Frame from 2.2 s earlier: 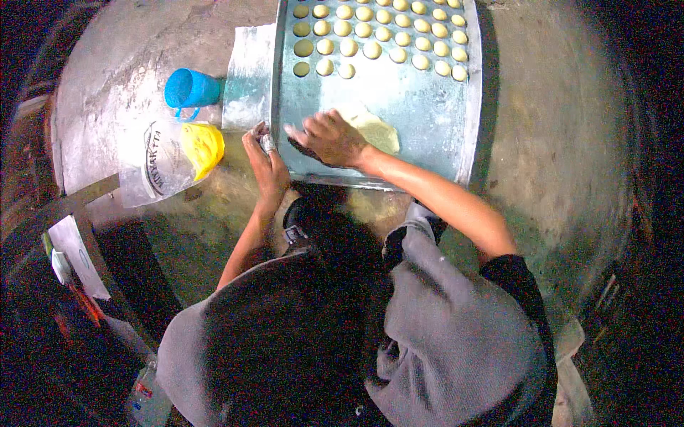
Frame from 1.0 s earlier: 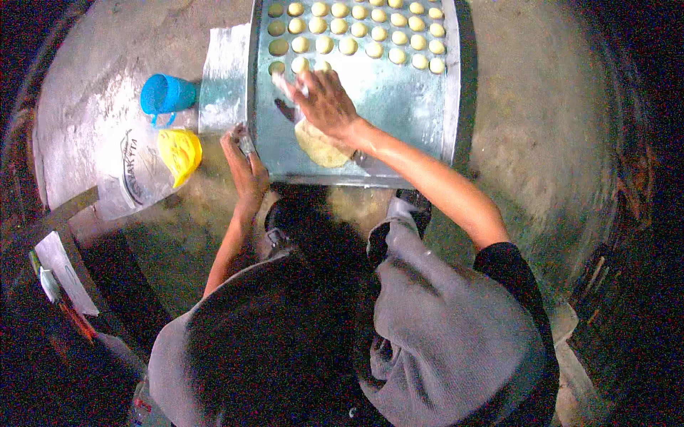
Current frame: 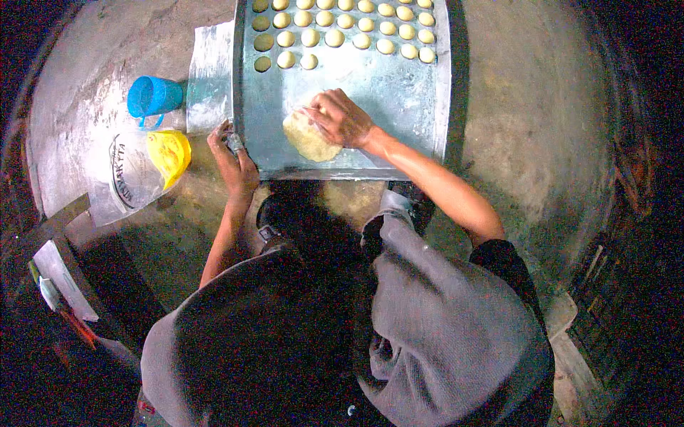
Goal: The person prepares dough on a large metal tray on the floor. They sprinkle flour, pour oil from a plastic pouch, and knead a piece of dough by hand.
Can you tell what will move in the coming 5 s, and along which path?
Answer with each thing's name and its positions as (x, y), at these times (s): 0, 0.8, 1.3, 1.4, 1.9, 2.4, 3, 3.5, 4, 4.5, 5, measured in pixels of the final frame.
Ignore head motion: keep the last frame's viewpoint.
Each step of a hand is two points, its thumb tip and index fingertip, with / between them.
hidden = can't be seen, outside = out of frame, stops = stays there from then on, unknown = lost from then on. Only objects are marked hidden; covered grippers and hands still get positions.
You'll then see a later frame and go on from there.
right hand: (312, 127)/(301, 113) (310, 89)/(297, 67) (303, 120)/(286, 108) (304, 129)/(288, 118) (327, 107)/(322, 85) (318, 85)/(313, 69) (284, 83)/(270, 66) (296, 107)/(290, 94) (310, 109)/(303, 98) (319, 107)/(312, 85) (331, 110)/(322, 92)

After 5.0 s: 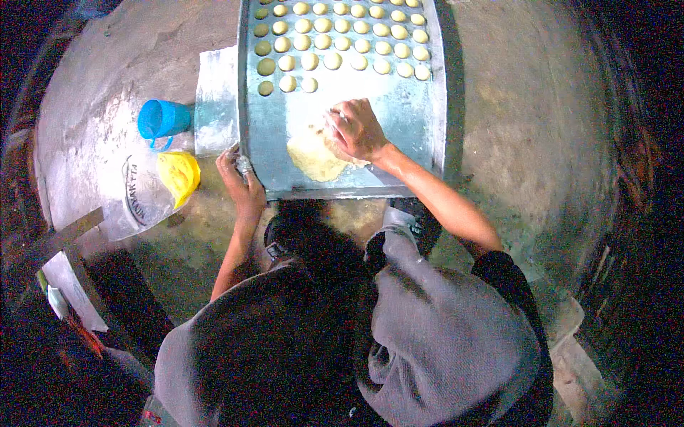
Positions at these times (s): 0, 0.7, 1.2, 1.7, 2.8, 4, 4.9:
right hand: (331, 130)/(322, 113) (309, 95)/(301, 78) (276, 128)/(259, 119) (266, 127)/(248, 120) (277, 89)/(269, 70) (312, 143)/(301, 127) (331, 130)/(327, 113)

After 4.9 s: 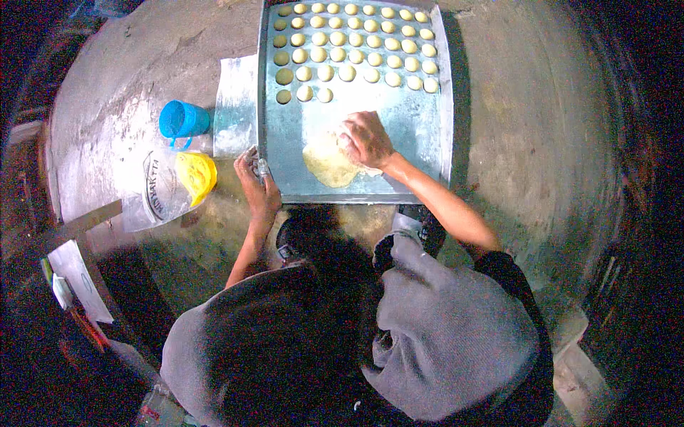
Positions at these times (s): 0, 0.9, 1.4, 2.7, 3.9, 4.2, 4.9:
right hand: (345, 139)/(341, 123) (279, 135)/(262, 123) (272, 117)/(260, 101) (280, 144)/(261, 131) (295, 160)/(288, 139) (308, 141)/(302, 123) (348, 148)/(362, 128)

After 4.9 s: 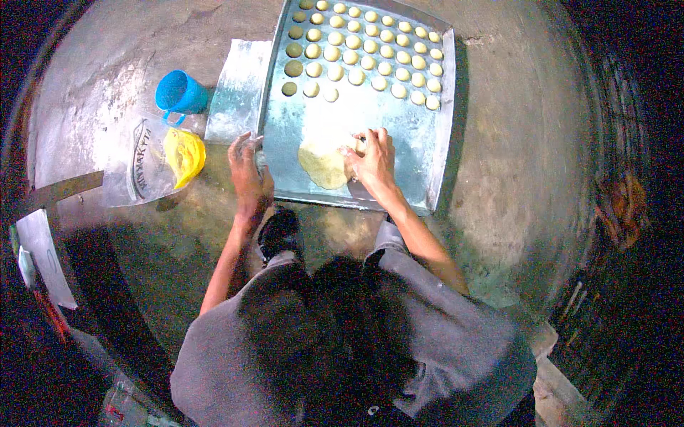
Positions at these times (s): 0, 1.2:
small metal dough cutter: (260, 159) (323, 133)
left hand: (255, 166)/(259, 137) (319, 135)/(324, 125)
right hand: (342, 152)/(359, 134) (354, 162)/(360, 140)

